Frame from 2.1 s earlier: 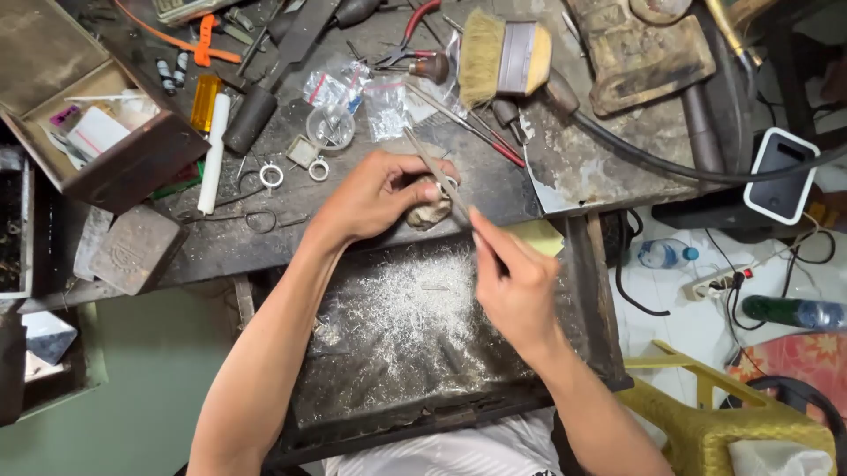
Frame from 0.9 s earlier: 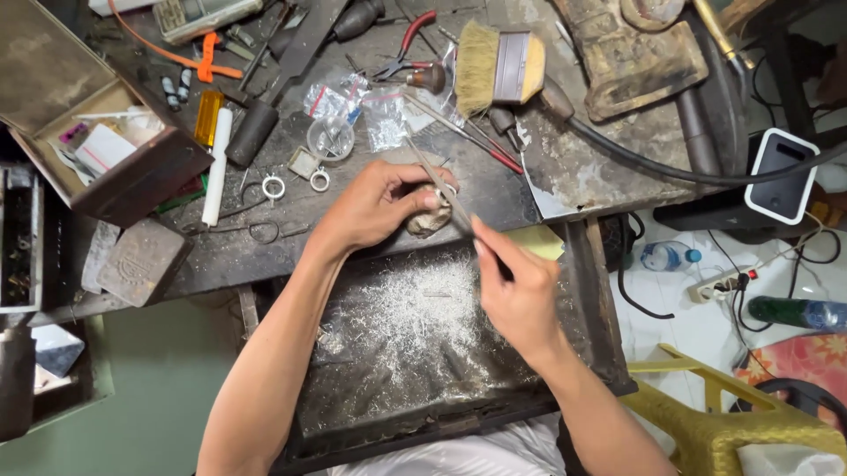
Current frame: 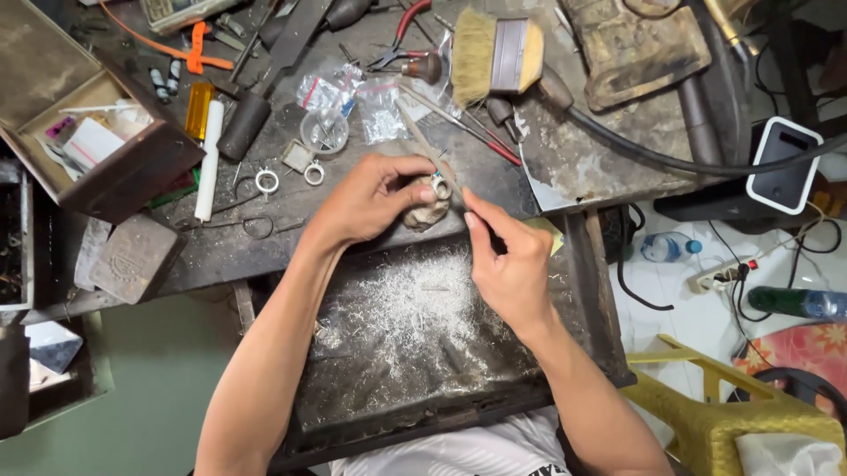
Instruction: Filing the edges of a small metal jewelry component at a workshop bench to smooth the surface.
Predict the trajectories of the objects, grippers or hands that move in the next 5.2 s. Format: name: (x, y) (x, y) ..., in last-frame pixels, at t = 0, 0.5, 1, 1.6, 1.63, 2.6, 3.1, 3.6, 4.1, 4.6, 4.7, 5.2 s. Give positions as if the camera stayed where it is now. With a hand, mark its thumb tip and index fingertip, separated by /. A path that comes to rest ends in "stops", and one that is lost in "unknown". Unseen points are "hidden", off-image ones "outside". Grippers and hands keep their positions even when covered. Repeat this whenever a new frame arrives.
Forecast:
metal hand file with dark handle: (442, 168) (451, 191) (446, 186) (456, 193) (452, 184) (462, 209) (463, 207) (447, 181) (433, 178) (430, 179) (449, 203) (458, 219)
right hand: (476, 217)/(463, 193) (480, 243)/(466, 220) (476, 232)/(463, 208) (485, 236)/(472, 215) (480, 229)/(468, 209) (489, 252)/(476, 231) (487, 255)/(477, 231) (474, 229)/(462, 209) (462, 225)/(449, 203) (464, 225)/(450, 204) (483, 247)/(467, 223) (495, 265)/(481, 243)

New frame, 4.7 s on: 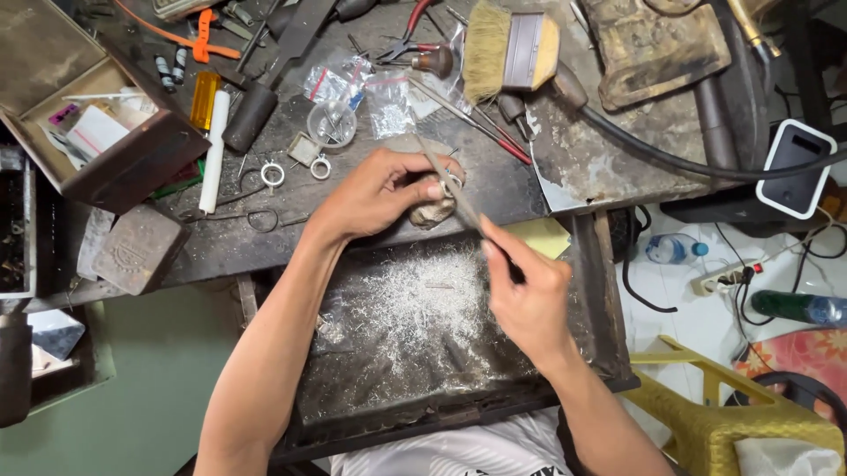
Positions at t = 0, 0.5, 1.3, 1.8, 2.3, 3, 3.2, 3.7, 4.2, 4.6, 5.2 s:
metal hand file with dark handle: (459, 198) (468, 215) (460, 207) (474, 229) (480, 161) (480, 205) (477, 206) (469, 208) (467, 207) (443, 166) (456, 209)
silver ring with blue stone: (450, 185) (450, 186) (452, 184) (452, 184) (453, 185) (447, 174) (445, 165) (442, 179) stops
left hand: (445, 189)/(461, 177) (446, 189)/(464, 172) (446, 189)/(462, 172) (446, 191)/(464, 168) (449, 186)/(466, 163) (470, 186)/(442, 182) (471, 183)/(440, 174) (457, 199)/(457, 175) (443, 192)/(460, 171) (450, 187)/(471, 169) (445, 185)/(468, 165)
right hand: (492, 244)/(477, 220) (504, 264)/(490, 240) (490, 255)/(478, 231) (503, 277)/(495, 255) (502, 215)/(496, 186) (506, 254)/(499, 226) (506, 253)/(493, 229) (498, 252)/(484, 228) (497, 255)/(485, 231) (477, 216)/(462, 194) (478, 255)/(465, 237)

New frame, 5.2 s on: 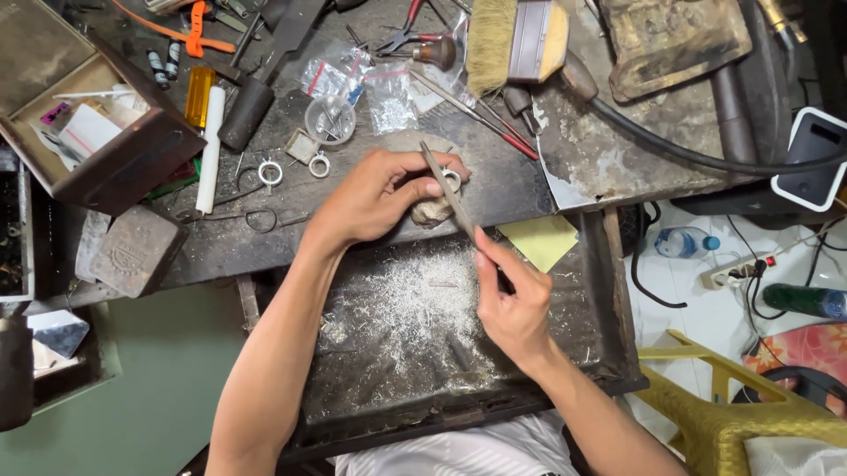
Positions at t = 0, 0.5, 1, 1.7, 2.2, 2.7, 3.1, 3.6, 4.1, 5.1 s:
metal hand file with dark handle: (457, 208) (440, 156) (453, 180) (446, 170) (462, 218) (462, 213) (461, 208) (453, 191) (449, 187) (458, 202)
right hand: (480, 255)/(466, 237) (471, 213)/(458, 202) (474, 235)/(461, 220) (470, 226)/(458, 211) (478, 270)/(469, 253) (478, 259)/(469, 242) (480, 259)/(472, 242) (477, 246)/(468, 225) (471, 236)/(461, 220) (475, 251)/(464, 236)

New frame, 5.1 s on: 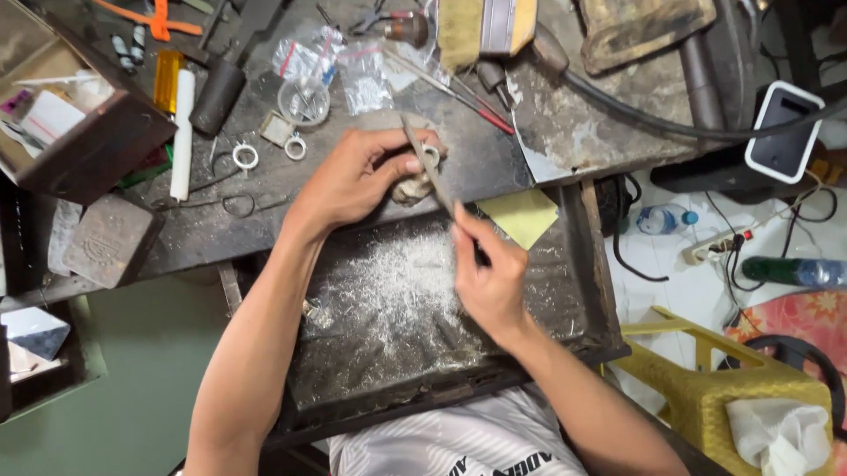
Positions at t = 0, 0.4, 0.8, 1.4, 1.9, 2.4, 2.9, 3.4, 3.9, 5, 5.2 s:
metal hand file with dark handle: (437, 181) (438, 194) (436, 188) (424, 153) (434, 178) (423, 146) (431, 168) (436, 177) (420, 136) (433, 153) (433, 174)
right hand: (456, 230)/(445, 215) (457, 242)/(446, 227) (452, 237)/(443, 224) (447, 206)/(435, 191) (452, 229)/(441, 213) (445, 195)/(433, 182) (458, 219)/(445, 207) (462, 221)/(448, 209) (449, 182)/(436, 172) (462, 201)/(450, 190) (464, 226)/(452, 207)

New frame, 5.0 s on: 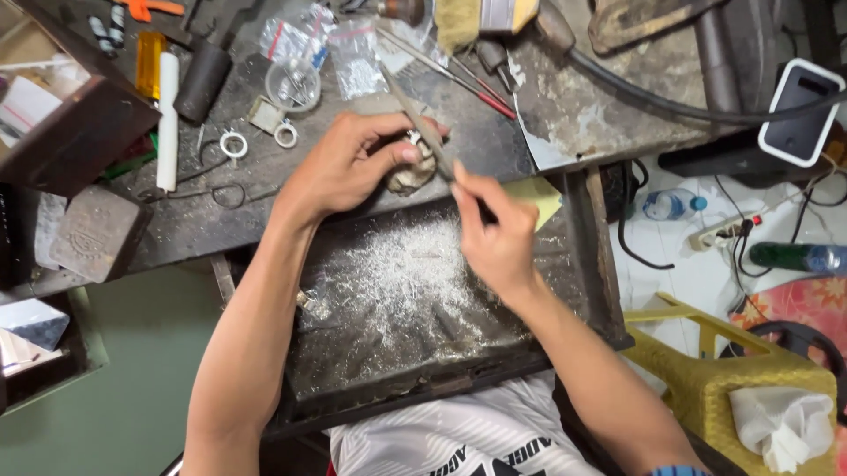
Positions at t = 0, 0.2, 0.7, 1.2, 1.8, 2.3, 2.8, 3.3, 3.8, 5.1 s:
metal hand file with dark handle: (429, 138) (429, 159) (436, 169) (423, 127) (435, 172) (429, 137) (417, 121) (424, 161) (422, 146) (420, 136)
right hand: (459, 188)/(446, 177) (461, 214)/(449, 194) (462, 215)/(450, 203) (451, 179)/(440, 170) (458, 217)/(447, 209) (453, 185)/(441, 178) (444, 175)/(437, 164) (453, 216)/(438, 199) (452, 202)/(437, 185) (444, 189)/(432, 171)

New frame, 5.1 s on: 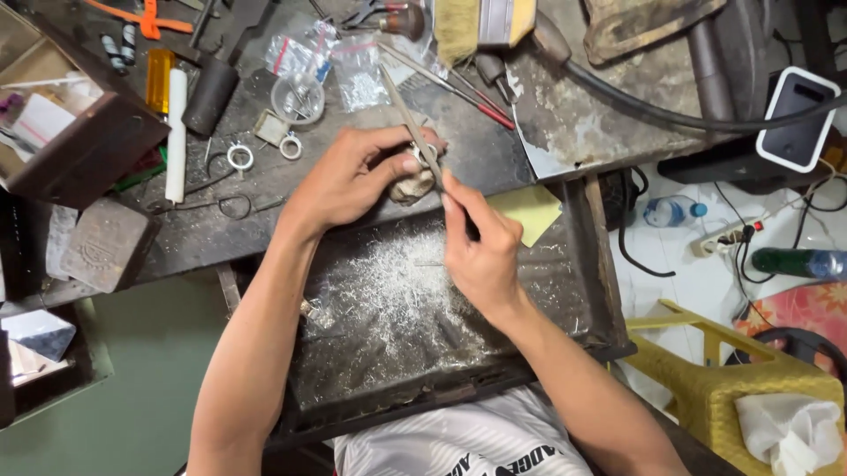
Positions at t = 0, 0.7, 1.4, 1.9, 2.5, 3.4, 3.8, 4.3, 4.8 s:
metal hand file with dark handle: (423, 147) (429, 159) (426, 137) (430, 154) (437, 162) (457, 144) (448, 164) stops
left hand: (420, 164)/(441, 141) (428, 172)/(447, 149) (429, 170)/(447, 145) (427, 170)/(448, 146) (428, 168)/(448, 146) (422, 166)/(430, 127) (421, 160)/(436, 131) (426, 163)/(445, 140) (428, 156)/(447, 143)
right hand: (447, 198)/(435, 181) (458, 216)/(444, 197) (456, 185)/(440, 169) (461, 207)/(448, 189) (467, 212)/(454, 196) (494, 196)/(485, 158) (497, 203)/(475, 185) (497, 220)/(488, 189) (491, 217)/(471, 197)

